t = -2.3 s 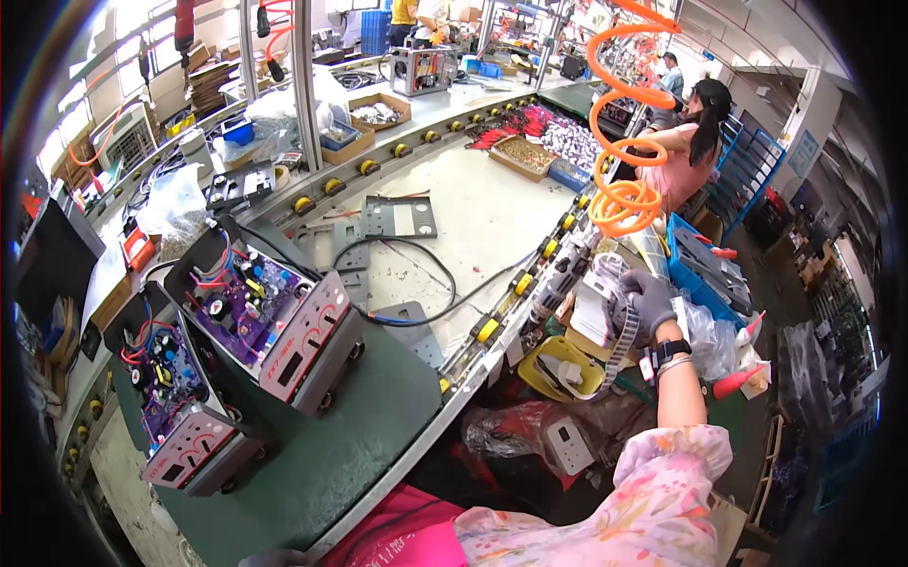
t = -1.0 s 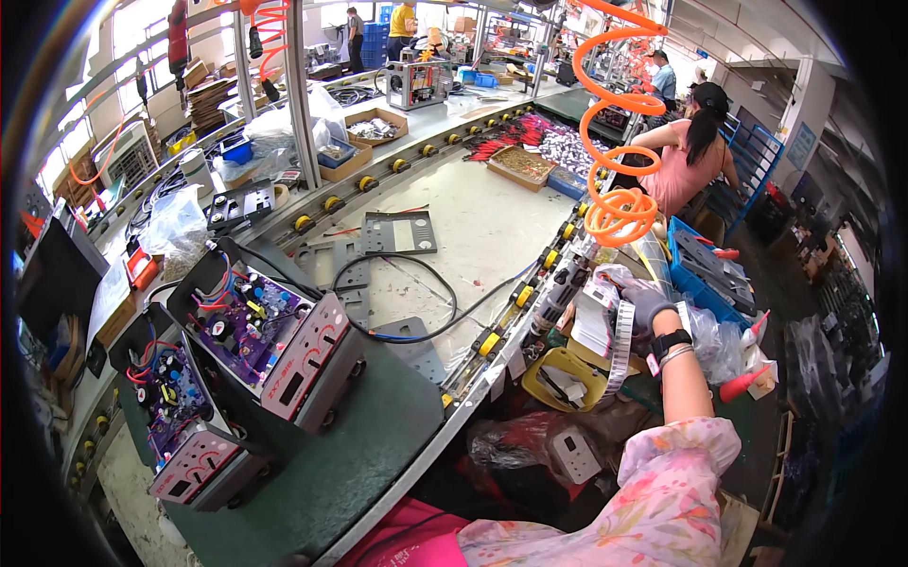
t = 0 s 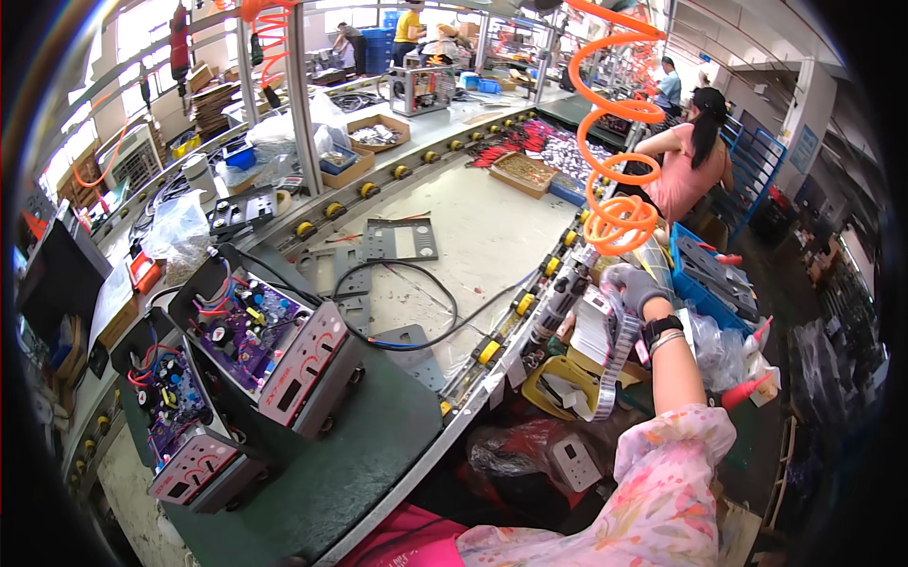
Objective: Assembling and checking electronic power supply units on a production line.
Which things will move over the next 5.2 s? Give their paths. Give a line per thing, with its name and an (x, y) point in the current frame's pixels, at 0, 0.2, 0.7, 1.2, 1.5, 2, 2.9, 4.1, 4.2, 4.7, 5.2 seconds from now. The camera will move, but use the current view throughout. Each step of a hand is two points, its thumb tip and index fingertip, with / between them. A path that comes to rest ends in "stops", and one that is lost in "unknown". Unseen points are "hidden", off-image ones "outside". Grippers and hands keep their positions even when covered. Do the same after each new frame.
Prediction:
black knob with orange cap: hidden hidden hidden hidden hidden hidden hidden hidden (340, 489) (384, 364) (372, 330)
left hand: outside/(300, 564) outside/(304, 564) outside/(329, 561) outside/(341, 550) outside/(343, 544) (347, 560)/(353, 539) (286, 475)/(328, 465) (305, 492)/(334, 497) (316, 494)/(339, 496) (326, 481)/(331, 464) (334, 451)/(309, 417)
right hand: (623, 293)/(617, 285) (623, 293)/(621, 288) (614, 297)/(604, 293) (612, 264)/(601, 258) (609, 265)/(599, 258) (626, 291)/(620, 283) (412, 451)/(395, 443) (321, 493)/(327, 478) (325, 488)/(330, 473) (368, 384)/(360, 359) (357, 312)/(352, 303)

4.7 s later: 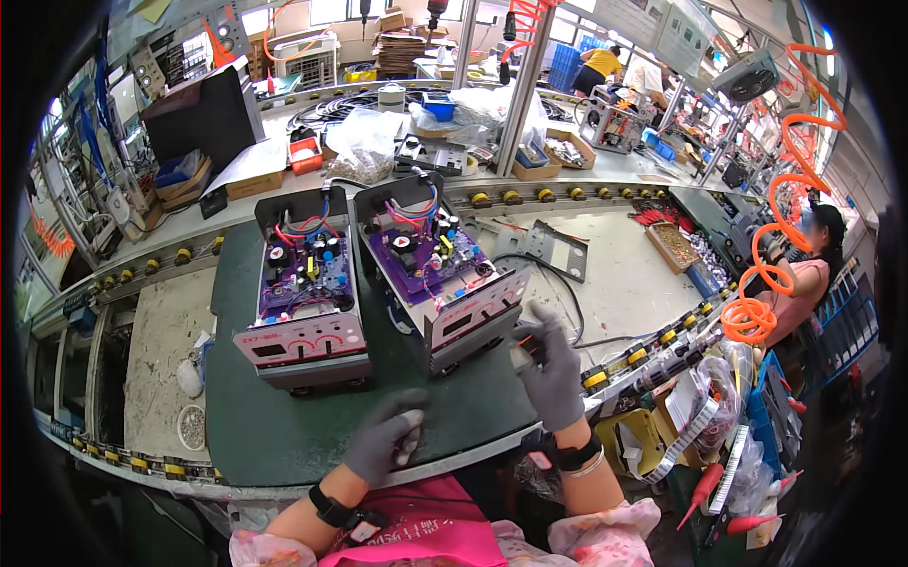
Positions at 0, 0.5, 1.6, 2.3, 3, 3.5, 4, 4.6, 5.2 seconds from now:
open welding power unit with pink panel: (440, 275) (439, 276) (419, 309) (421, 308) (421, 305) (413, 285) stops
black knob with orange cap: (526, 340) (517, 309) (515, 391) (484, 379) (484, 375) (467, 376) (464, 373) (459, 345) (462, 344)
left hand: (414, 415)/(423, 403) (438, 392)/(424, 354) (388, 427)/(380, 392) (393, 427)/(383, 394) (401, 425)/(390, 390) (389, 430)/(381, 394) (377, 422)/(380, 416) (380, 420)/(394, 424) (385, 423)/(399, 424)
right hand: (514, 348)/(519, 325) (523, 287)/(518, 278) (501, 391)/(514, 375) (472, 384)/(478, 365) (469, 377)/(475, 364) (479, 387)/(511, 365) (429, 403)/(434, 392) (465, 352)/(492, 311) (458, 352)/(498, 297)

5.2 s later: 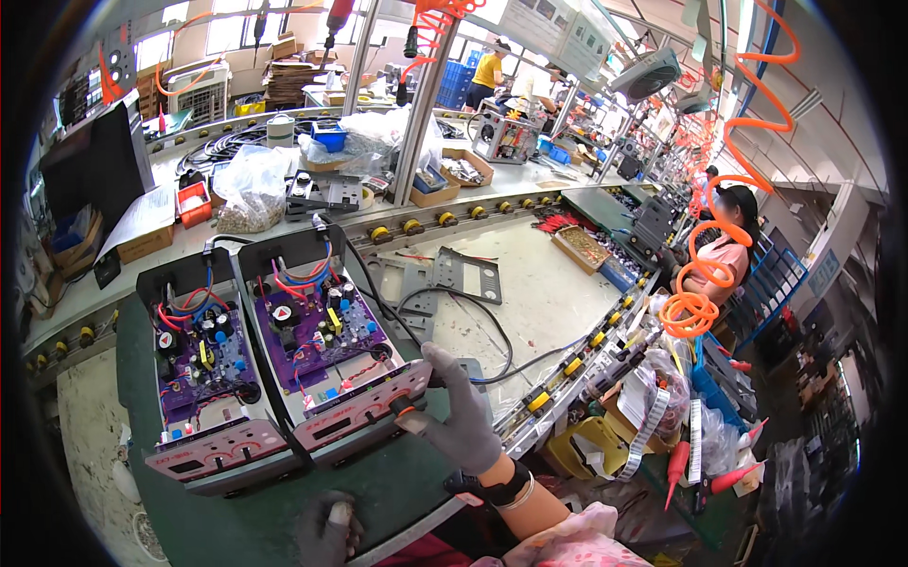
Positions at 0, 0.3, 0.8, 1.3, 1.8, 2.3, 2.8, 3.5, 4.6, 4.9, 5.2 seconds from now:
black knob with orange cap: hidden hidden (351, 515) (357, 508) (391, 466) (412, 455) (384, 425) (383, 424) (372, 424) stops
left hand: (343, 504)/(356, 500) (324, 499)/(333, 482) (321, 505)/(335, 490) (342, 507)/(352, 508) (325, 499)/(338, 496) (324, 499)/(321, 483) (336, 496)/(336, 486) (342, 497)/(341, 487) (339, 501)/(336, 490) (323, 494)/(329, 485) (273, 488)/(307, 468)
right hand: (399, 416)/(431, 349) (366, 517)/(348, 479) (350, 524)/(333, 482) (356, 516)/(334, 486) (380, 479)/(382, 454) (403, 456)/(404, 435) (383, 423)/(379, 407) (378, 421)/(377, 412) (373, 430)/(372, 377) (366, 433)/(363, 389) (327, 524)/(295, 497)

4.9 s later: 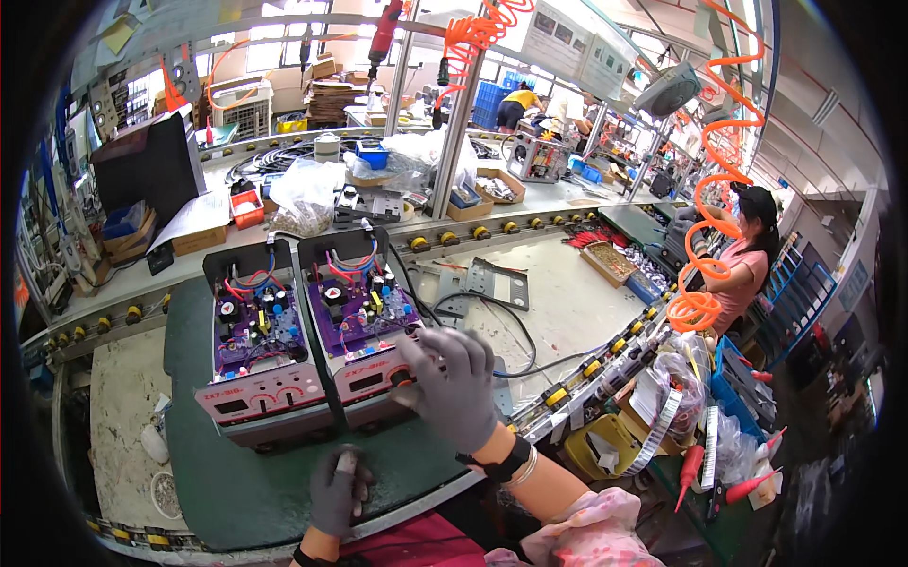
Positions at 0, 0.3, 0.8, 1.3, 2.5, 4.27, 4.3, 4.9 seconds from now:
black knob with orange cap: hidden hidden (373, 453) (355, 457) (296, 409) stops
black knob with orange cap: hidden hidden (353, 496) (331, 497) (342, 497) hidden hidden (337, 425)
left hand: (349, 459)/(356, 454) (304, 449)/(337, 438) (324, 455)/(358, 464) (311, 482)/(314, 467) (310, 485)/(320, 469) (275, 478)/(321, 470) (275, 477)/(322, 470) (287, 479)/(324, 475)
right hand: (396, 395)/(398, 351) (348, 487)/(323, 456) (370, 459)/(358, 441) (356, 453)/(347, 439) (303, 402)/(299, 391) (331, 518)/(303, 498) (330, 516)/(302, 496) (303, 442)/(288, 419)

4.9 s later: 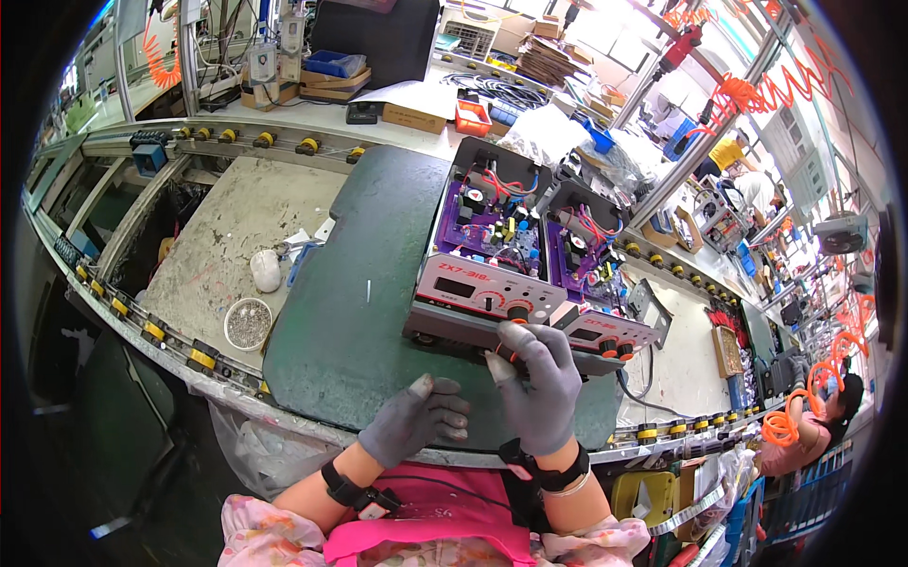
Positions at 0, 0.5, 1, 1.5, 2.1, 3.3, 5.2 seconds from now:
black knob with orange cap: (508, 353) (492, 314) (487, 316) (486, 316) (487, 306) stops
black power cables: hidden hidden hidden hidden hidden (673, 353) (647, 311)
left hand: (423, 377)/(455, 390) (434, 385)/(459, 391) (436, 388)/(459, 391) (436, 390)/(460, 391) (434, 392)/(457, 392) (422, 388)/(441, 386) (431, 394)/(448, 395)
right hand: (499, 355)/(510, 329) (483, 319)/(501, 298) (483, 315)/(493, 298) (483, 317)/(496, 292) (498, 324)/(524, 265) (584, 349)/(648, 327) (654, 317)/(650, 315)

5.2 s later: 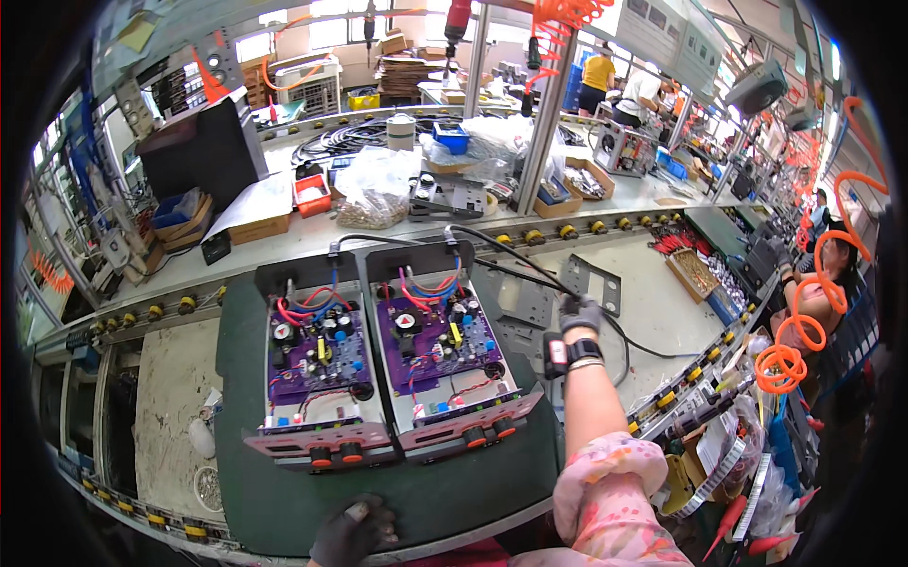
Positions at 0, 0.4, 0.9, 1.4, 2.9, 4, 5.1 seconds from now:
green conveyor pallet: (390, 425) (390, 425) (390, 425) (373, 413) hidden hidden hidden
black power cables: (570, 296) (612, 293) (479, 346) (386, 331) (386, 331) (386, 331) hidden
white sheet with red triangle sticker: hidden hidden hidden hidden (213, 440) (238, 417) (423, 502)
left hand: (359, 507)/(378, 499) (361, 506)/(380, 497) (362, 506)/(381, 499) (334, 518)/(339, 507) (259, 533)/(237, 525) (250, 417)/(227, 415) (442, 511)/(408, 460)
right hand: (583, 295)/(579, 295) (641, 270)/(634, 270) (538, 346)/(515, 326) (542, 378)/(546, 363) (269, 556)/(245, 536) (409, 530)/(404, 522) (456, 484)/(448, 470)

